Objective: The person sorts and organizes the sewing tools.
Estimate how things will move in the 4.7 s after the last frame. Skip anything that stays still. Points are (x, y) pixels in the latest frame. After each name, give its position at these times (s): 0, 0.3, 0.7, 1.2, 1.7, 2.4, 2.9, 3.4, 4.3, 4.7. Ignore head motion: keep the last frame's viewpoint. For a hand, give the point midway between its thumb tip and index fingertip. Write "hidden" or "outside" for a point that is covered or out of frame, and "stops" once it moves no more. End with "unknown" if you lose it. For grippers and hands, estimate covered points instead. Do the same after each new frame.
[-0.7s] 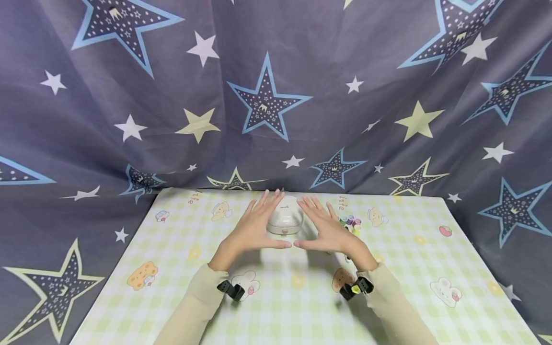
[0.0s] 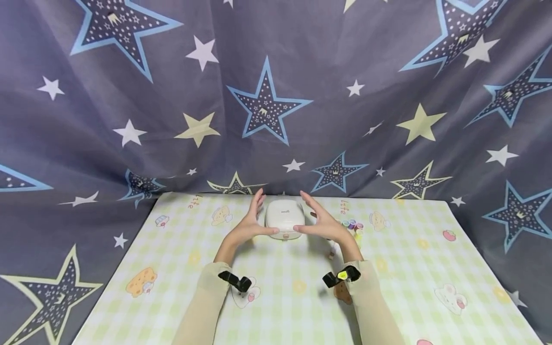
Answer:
left hand: (263, 207) (266, 211) (271, 217) (271, 217) (271, 220) stops
right hand: (291, 208) (290, 209) (288, 213) (286, 216) stops

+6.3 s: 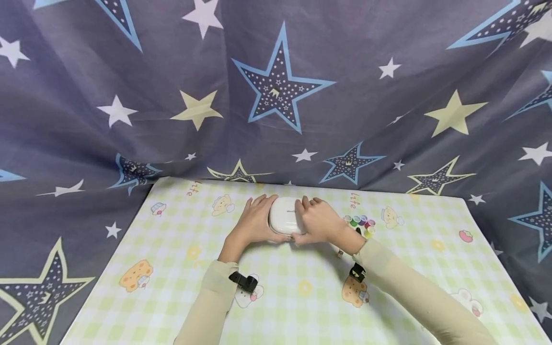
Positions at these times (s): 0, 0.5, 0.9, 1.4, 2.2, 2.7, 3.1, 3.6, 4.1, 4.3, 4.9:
right hand: (289, 217) (289, 220) (290, 221) (289, 221) (289, 221) (289, 222) (290, 220) (291, 219) (295, 213) (298, 204) (301, 187)

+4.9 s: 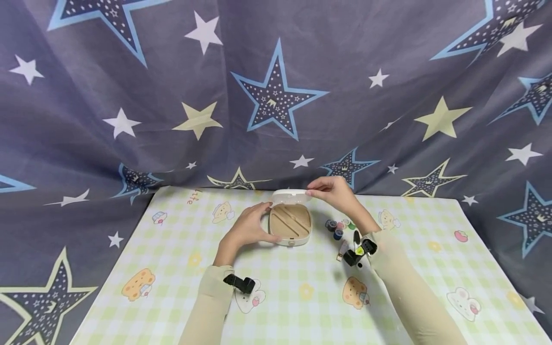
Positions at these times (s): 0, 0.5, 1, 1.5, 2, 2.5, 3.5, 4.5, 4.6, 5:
right hand: (300, 191) (299, 190) (299, 183) (299, 175) (302, 177) (302, 178) (296, 190) (289, 223) stops

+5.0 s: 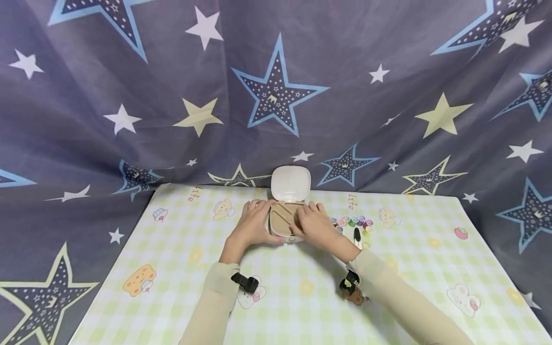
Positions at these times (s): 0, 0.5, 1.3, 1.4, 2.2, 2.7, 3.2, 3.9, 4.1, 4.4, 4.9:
tan slotted insert tray: (285, 219) (286, 219) (287, 219) (286, 218) (303, 205) (347, 190) (376, 191) (387, 204) (386, 207) (383, 213) (381, 214)
right hand: (289, 223) (288, 222) (289, 222) (290, 222) (306, 210) (345, 195) (376, 196) (386, 209) (384, 212) (383, 217) (381, 217)

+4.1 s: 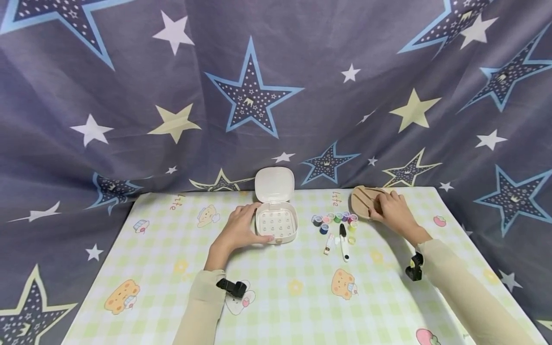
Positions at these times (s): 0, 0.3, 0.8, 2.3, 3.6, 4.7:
right hand: (366, 207) (366, 212) (364, 212) (363, 213) (317, 226) (316, 227)

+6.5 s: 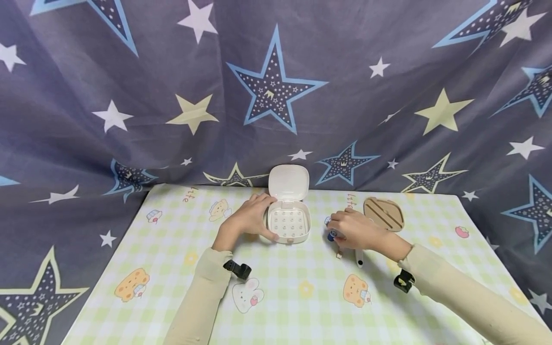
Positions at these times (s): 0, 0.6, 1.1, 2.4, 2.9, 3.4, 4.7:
blue thread spool: (332, 235) (323, 222) (302, 211) (280, 213) (277, 216) (277, 217) (275, 220)
right hand: (325, 234) (317, 220) (298, 208) (272, 209) (269, 212) (269, 213) (268, 216)

